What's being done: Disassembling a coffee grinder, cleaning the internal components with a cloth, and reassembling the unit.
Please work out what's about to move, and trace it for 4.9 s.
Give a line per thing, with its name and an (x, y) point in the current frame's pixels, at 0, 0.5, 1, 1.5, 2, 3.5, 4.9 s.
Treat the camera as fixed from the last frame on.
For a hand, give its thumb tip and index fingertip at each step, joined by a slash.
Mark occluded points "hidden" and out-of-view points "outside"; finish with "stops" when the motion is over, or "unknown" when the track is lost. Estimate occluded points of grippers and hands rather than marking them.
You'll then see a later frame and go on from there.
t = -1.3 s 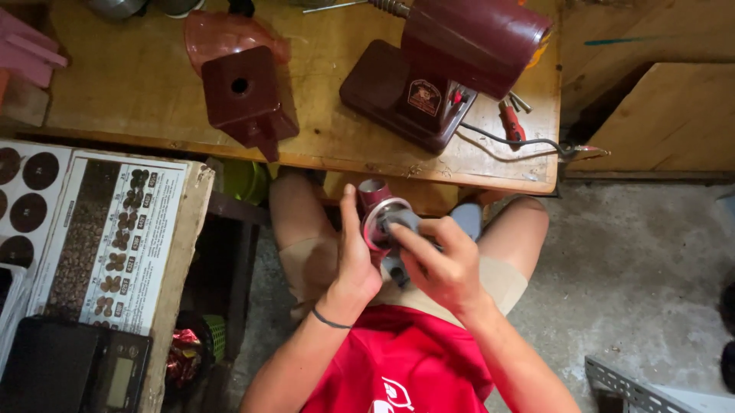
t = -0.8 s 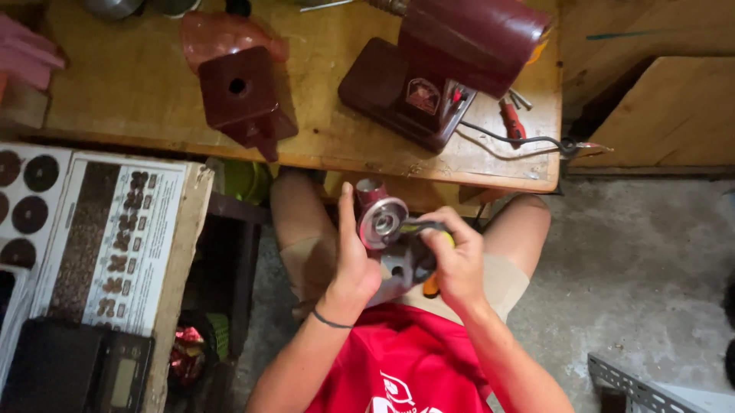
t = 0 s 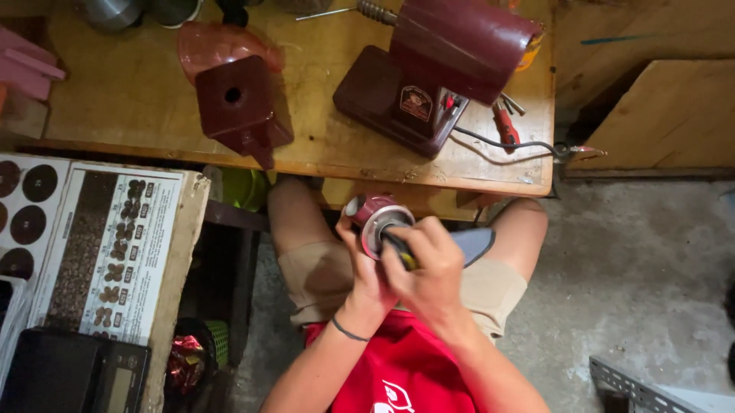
maroon grinder burr housing: (380, 224) (380, 232) (381, 240) (382, 231) (368, 225) (339, 221) (244, 219)
gray and yellow cloth: (465, 244) (463, 246) (475, 236) (421, 259) (426, 232) (381, 261) (219, 123)
left hand: (351, 203)/(384, 206) (355, 215)/(398, 214) (351, 222)/(396, 222) (349, 208)/(374, 214) (332, 192)/(366, 207) (301, 215)/(333, 204) (193, 209)/(247, 177)
right hand: (389, 241)/(389, 231) (393, 249)/(393, 242) (417, 251)/(405, 246) (408, 244)/(402, 235) (424, 233)/(414, 217) (394, 262)/(385, 255) (253, 142)/(251, 122)

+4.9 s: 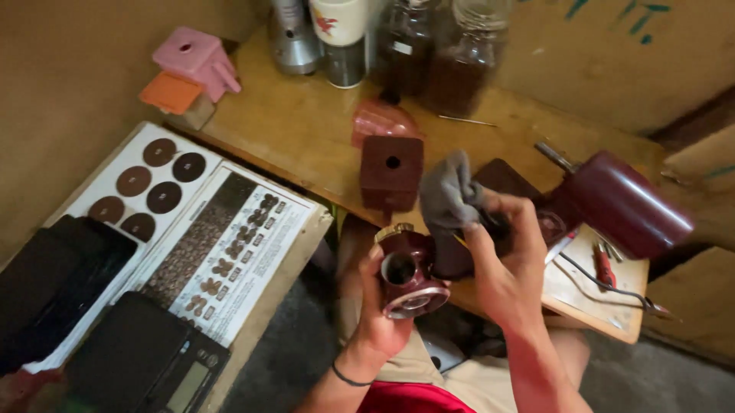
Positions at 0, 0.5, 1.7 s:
maroon grinder burr housing: (410, 273) (317, 208) (490, 178)
gray and yellow cloth: (450, 201) (296, 114) (357, 136)
left hand: (375, 250)/(420, 239) (278, 192)/(315, 179) (455, 167)/(492, 159)
right hand: (474, 225)/(483, 211) (312, 131)/(309, 112) (487, 214)/(539, 157)

